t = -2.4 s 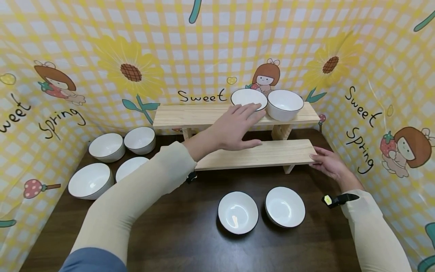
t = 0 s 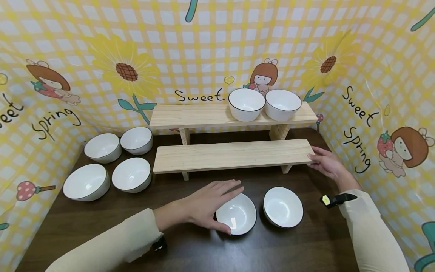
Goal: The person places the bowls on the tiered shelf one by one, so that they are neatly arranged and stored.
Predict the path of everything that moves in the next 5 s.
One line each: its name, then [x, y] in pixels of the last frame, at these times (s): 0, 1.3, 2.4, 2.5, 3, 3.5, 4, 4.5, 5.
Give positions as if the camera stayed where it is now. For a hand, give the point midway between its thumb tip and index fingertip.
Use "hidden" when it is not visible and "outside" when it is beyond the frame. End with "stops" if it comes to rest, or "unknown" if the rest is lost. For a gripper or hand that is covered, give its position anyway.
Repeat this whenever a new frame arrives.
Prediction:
white bowl with black rim: [237, 214] [237, 214] [237, 214] [237, 214] [237, 215] [235, 210] [234, 203] [227, 186] [222, 168]

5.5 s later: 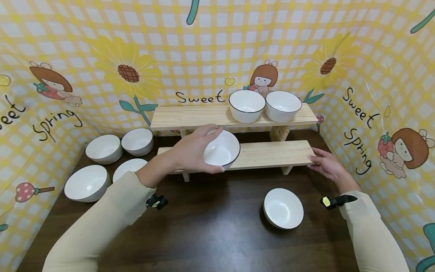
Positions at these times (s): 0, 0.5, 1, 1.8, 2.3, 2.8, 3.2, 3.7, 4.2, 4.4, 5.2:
white bowl with black rim: [220, 150] [216, 133] [213, 123] [209, 112] [210, 110] stops
left hand: [217, 148] [212, 131] [209, 119] [206, 107] [208, 105] [208, 103] [209, 102] stops

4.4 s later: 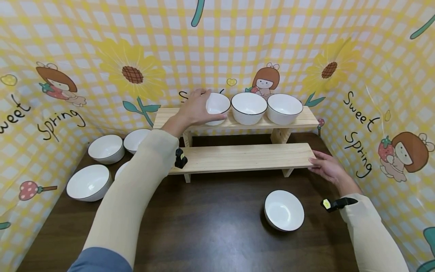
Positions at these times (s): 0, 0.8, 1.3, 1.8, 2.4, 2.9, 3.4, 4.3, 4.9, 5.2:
left hand: [211, 102] [210, 101] [216, 114] [223, 130] [233, 147] [243, 160] [253, 176] [268, 198] [273, 207] [276, 210]

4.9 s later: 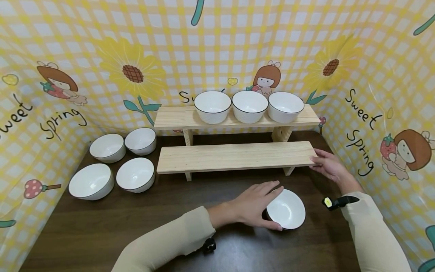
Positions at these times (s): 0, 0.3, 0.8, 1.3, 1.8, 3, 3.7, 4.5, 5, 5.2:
white bowl with black rim: [285, 209] [285, 209] [285, 209] [286, 210] [286, 210] [280, 206] [273, 201] [260, 192] [250, 188] [247, 185]
left hand: [274, 206] [276, 208] [278, 208] [279, 209] [279, 208] [274, 204] [266, 199] [253, 189] [243, 185] [240, 183]

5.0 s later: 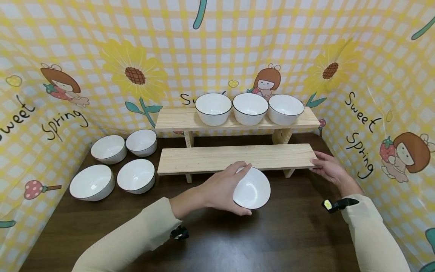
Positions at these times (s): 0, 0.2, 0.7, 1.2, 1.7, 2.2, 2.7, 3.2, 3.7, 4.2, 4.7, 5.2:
white bowl with black rim: [250, 189] [247, 186] [236, 177] [224, 168] [210, 161] [194, 151] [182, 139] [176, 126] [173, 118] [173, 116] [177, 113] [177, 112]
left hand: [244, 186] [240, 184] [230, 176] [218, 166] [204, 159] [188, 148] [175, 136] [169, 122] [167, 113] [168, 111] [171, 108] [171, 106]

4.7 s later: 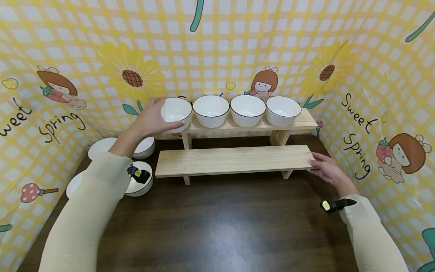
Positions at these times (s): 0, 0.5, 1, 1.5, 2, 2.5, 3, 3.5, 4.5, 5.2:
left hand: [169, 110] [169, 108] [170, 108] [171, 108] [170, 108] [163, 102] [151, 104] [132, 112] [94, 139] [74, 160]

